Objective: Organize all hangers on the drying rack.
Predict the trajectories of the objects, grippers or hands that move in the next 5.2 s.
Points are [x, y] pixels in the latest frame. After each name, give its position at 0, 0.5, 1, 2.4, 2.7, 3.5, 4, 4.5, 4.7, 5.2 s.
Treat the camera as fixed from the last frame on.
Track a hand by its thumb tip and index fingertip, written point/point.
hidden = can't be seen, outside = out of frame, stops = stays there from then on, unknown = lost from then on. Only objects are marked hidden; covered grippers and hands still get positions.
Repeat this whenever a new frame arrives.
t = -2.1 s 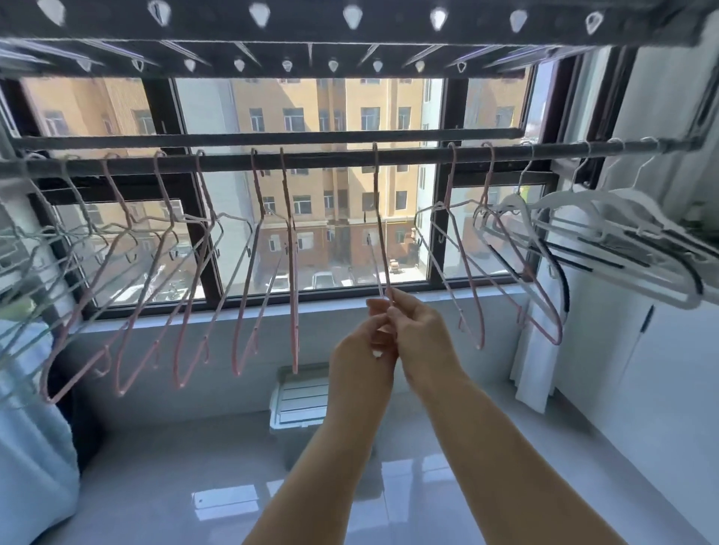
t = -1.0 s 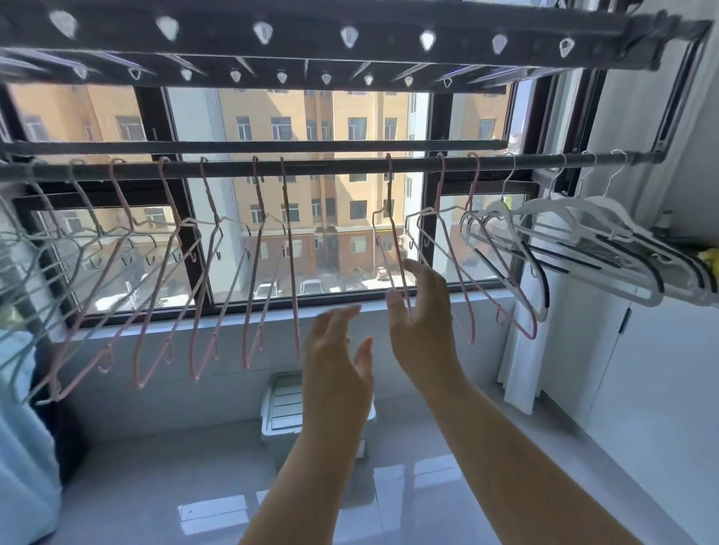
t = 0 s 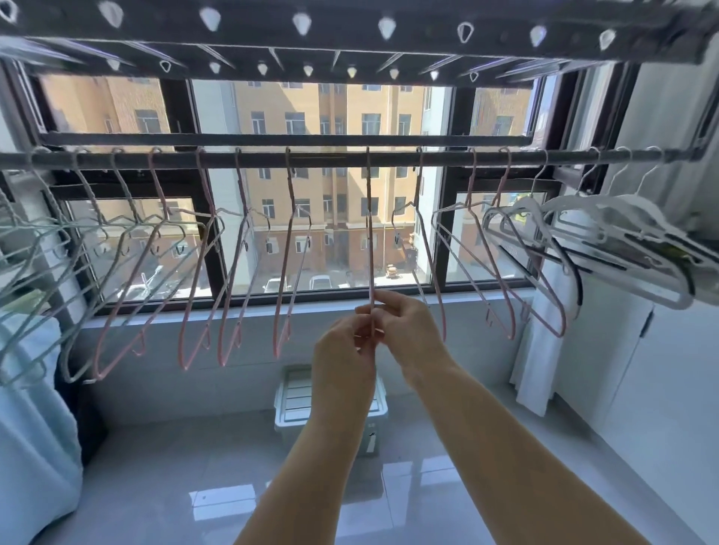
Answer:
pink wire hanger: [371, 258] [375, 257] [387, 256] stops
pink wire hanger: [290, 258] [290, 258] [290, 258] [332, 255] stops
pink wire hanger: [239, 262] [239, 262] [239, 262] [239, 262] [239, 262] [227, 261] [258, 257] stops
left hand: [375, 327]/[378, 310] [380, 331]/[385, 314] [283, 324]/[257, 290] [281, 336]/[270, 300] [234, 338]/[202, 292] [203, 345]/[214, 322] [235, 337]/[244, 312] [230, 356]/[227, 320] [165, 344]/[138, 303] [148, 352]/[160, 332]
right hand: [374, 312]/[364, 294] [380, 314]/[369, 297] [278, 299]/[290, 275] [305, 308]/[322, 287] [237, 308]/[253, 271] [197, 325]/[208, 306] [239, 314]/[244, 298] [235, 318]/[258, 294] [178, 319]/[194, 281] [156, 332]/[162, 305]

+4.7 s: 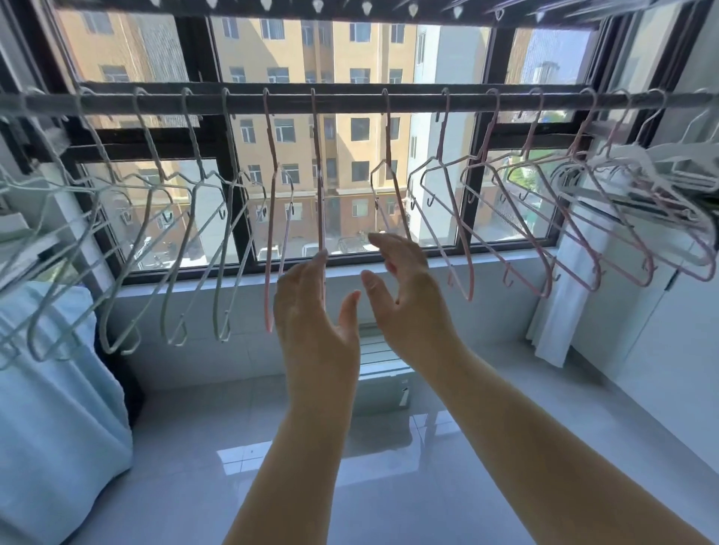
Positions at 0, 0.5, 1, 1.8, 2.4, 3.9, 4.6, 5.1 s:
pink wire hanger: [321, 214] [320, 214] [352, 210] stops
pink wire hanger: [276, 218] [276, 218] [276, 218] [276, 218] [283, 209] [308, 217] stops
green wire hanger: [229, 225] [229, 225] [229, 225] [229, 225] [229, 225] [229, 225] [246, 218] [264, 214]
left hand: [353, 292]/[324, 251] [325, 303]/[331, 283] [370, 290]/[380, 273] [287, 326]/[250, 290] [297, 312]/[305, 290] [249, 308]/[227, 278] [257, 312]/[244, 274] [271, 310]/[259, 271]
right hand: [364, 267]/[368, 229] [323, 283]/[316, 257] [365, 274]/[356, 249] [296, 273]/[295, 224] [291, 275]/[290, 232] [291, 255]/[309, 212] [241, 285]/[246, 244] [258, 280]/[260, 244]

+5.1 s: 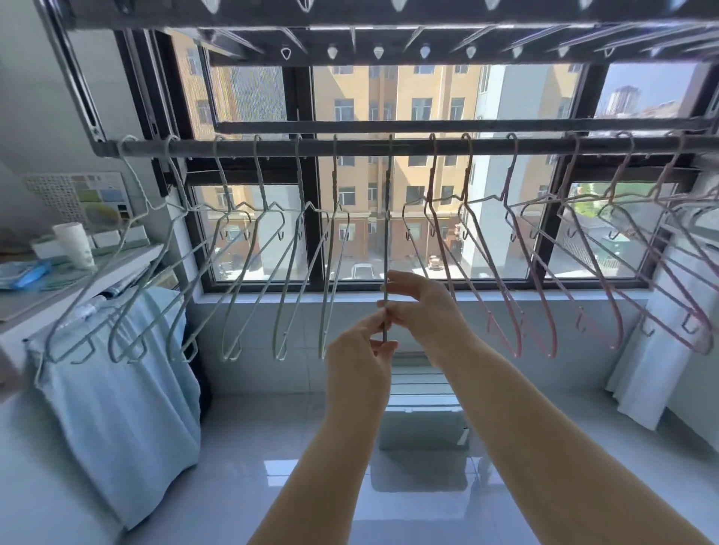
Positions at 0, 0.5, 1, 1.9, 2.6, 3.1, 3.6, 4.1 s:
green wire hanger: [247, 254] [247, 254] [247, 254] [247, 254] [247, 254] [253, 248] [269, 253] [269, 253]
left hand: [398, 340]/[387, 301] [326, 325]/[303, 289] [326, 340]/[340, 338] [271, 342]/[284, 312] [223, 331]/[203, 302] [230, 349]/[238, 332] [228, 342]/[215, 316] [183, 349]/[191, 324]
right hand: [383, 309]/[383, 274] [324, 282]/[333, 253] [330, 303]/[312, 289] [272, 293]/[280, 268] [244, 267]/[261, 226] [238, 299]/[236, 273] [227, 274]/[254, 229] [169, 294]/[177, 279]

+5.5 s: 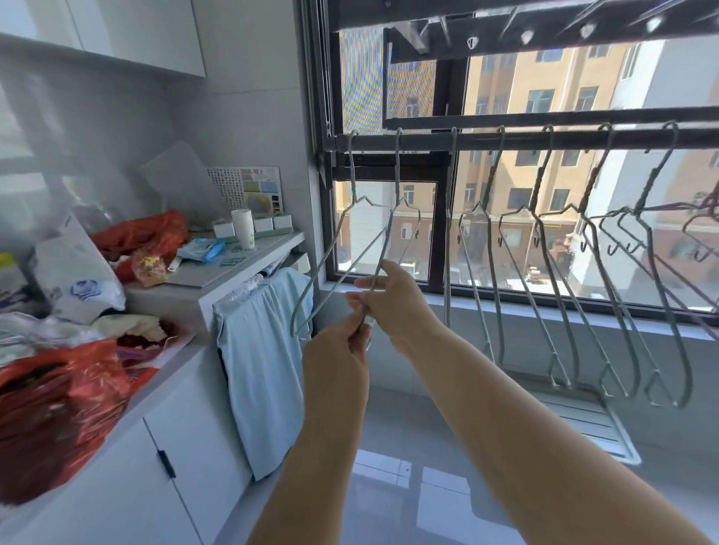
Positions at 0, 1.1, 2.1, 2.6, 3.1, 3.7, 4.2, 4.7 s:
green wire hanger: [385, 247] hidden [522, 245] [522, 245] hidden hidden hidden hidden
left hand: [364, 320]/[368, 305] [668, 339]/[678, 296] outside outside outside outside outside outside
right hand: [353, 298]/[367, 271] [700, 301]/[716, 248] outside outside outside outside outside outside

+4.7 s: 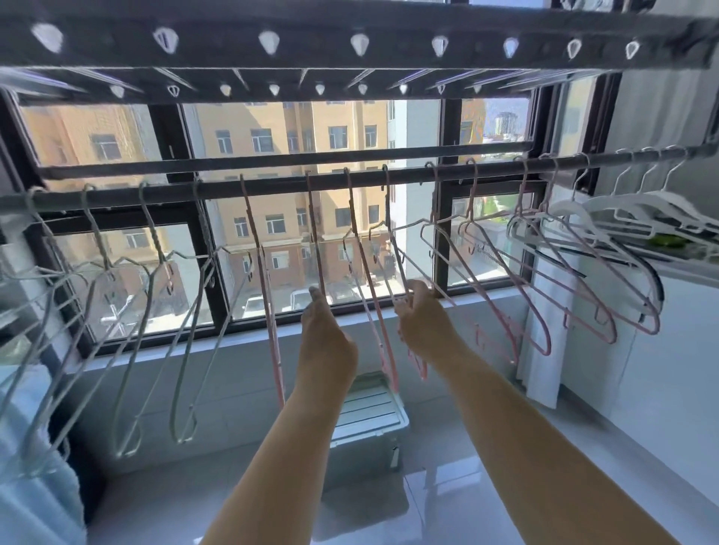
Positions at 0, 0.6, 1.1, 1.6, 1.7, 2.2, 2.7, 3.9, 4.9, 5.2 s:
pink wire hanger: [492, 264] [492, 264] [492, 264] [492, 264] [492, 264] [492, 264] [503, 258] [507, 266] stops
pink wire hanger: [550, 256] [550, 256] [550, 256] [550, 256] [550, 256] [550, 256] [550, 256] [569, 255] [608, 250] [608, 250]
pink wire hanger: [590, 249] [590, 249] [590, 249] [590, 249] [590, 249] [590, 249] [590, 249] [590, 249] [587, 236] [596, 234]
left hand: [331, 333]/[313, 283] [366, 312]/[345, 252] [488, 283]/[464, 269] [480, 298]/[495, 286] [480, 296]/[496, 283] [504, 275]/[483, 244] [529, 283]/[530, 279] [592, 283]/[574, 269] [624, 275]/[580, 251] [626, 286]/[589, 252]
right hand: [401, 299]/[403, 284] [428, 286]/[421, 281] [480, 321]/[470, 306] [481, 322]/[464, 310] [480, 321]/[465, 309] [512, 303]/[513, 283] [536, 294]/[512, 300] [621, 292]/[606, 260] [622, 269]/[612, 255] [620, 259]/[599, 255]

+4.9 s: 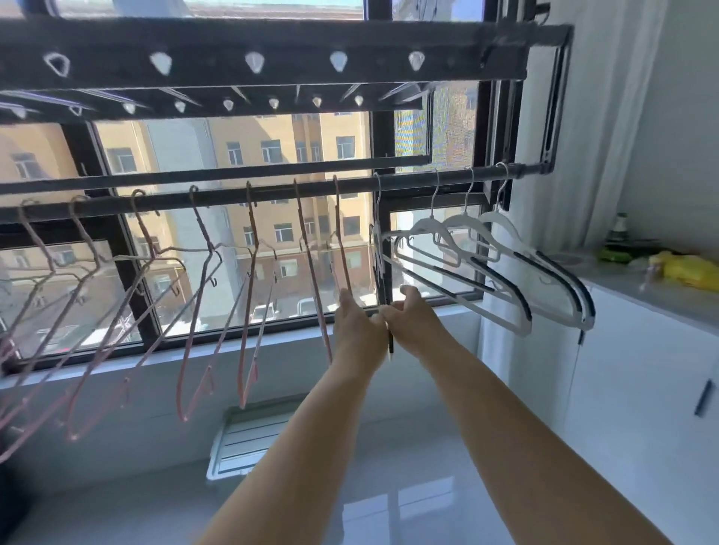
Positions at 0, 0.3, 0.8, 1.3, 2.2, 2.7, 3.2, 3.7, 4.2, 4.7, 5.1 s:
pink wire hanger: [343, 270] [360, 267] [369, 264] [377, 262] [377, 262] [377, 262] [377, 262] [377, 262] [377, 262] [372, 274] [356, 277]
white hanger with black grips: [382, 270] [394, 267] [412, 264] [408, 261] [410, 252] [411, 251] [409, 248] [403, 254] [412, 270] stops
left hand: [378, 315]/[347, 285] [387, 328]/[363, 286] [387, 329]/[372, 279] [424, 275]/[403, 231] [469, 266]/[459, 257] [429, 278]/[408, 244] [429, 285]/[411, 246] [416, 302]/[405, 258] [406, 280]/[386, 248] [371, 317]/[370, 304] [376, 328]/[379, 312]
right hand: [384, 307]/[398, 288] [392, 294]/[391, 288] [413, 285]/[407, 281] [472, 285]/[471, 277] [510, 262]/[509, 247] [528, 278]/[516, 267] [523, 261]/[525, 251] [479, 278]/[458, 263] [435, 280]/[436, 258] [379, 316]/[374, 283] [370, 338]/[372, 298]

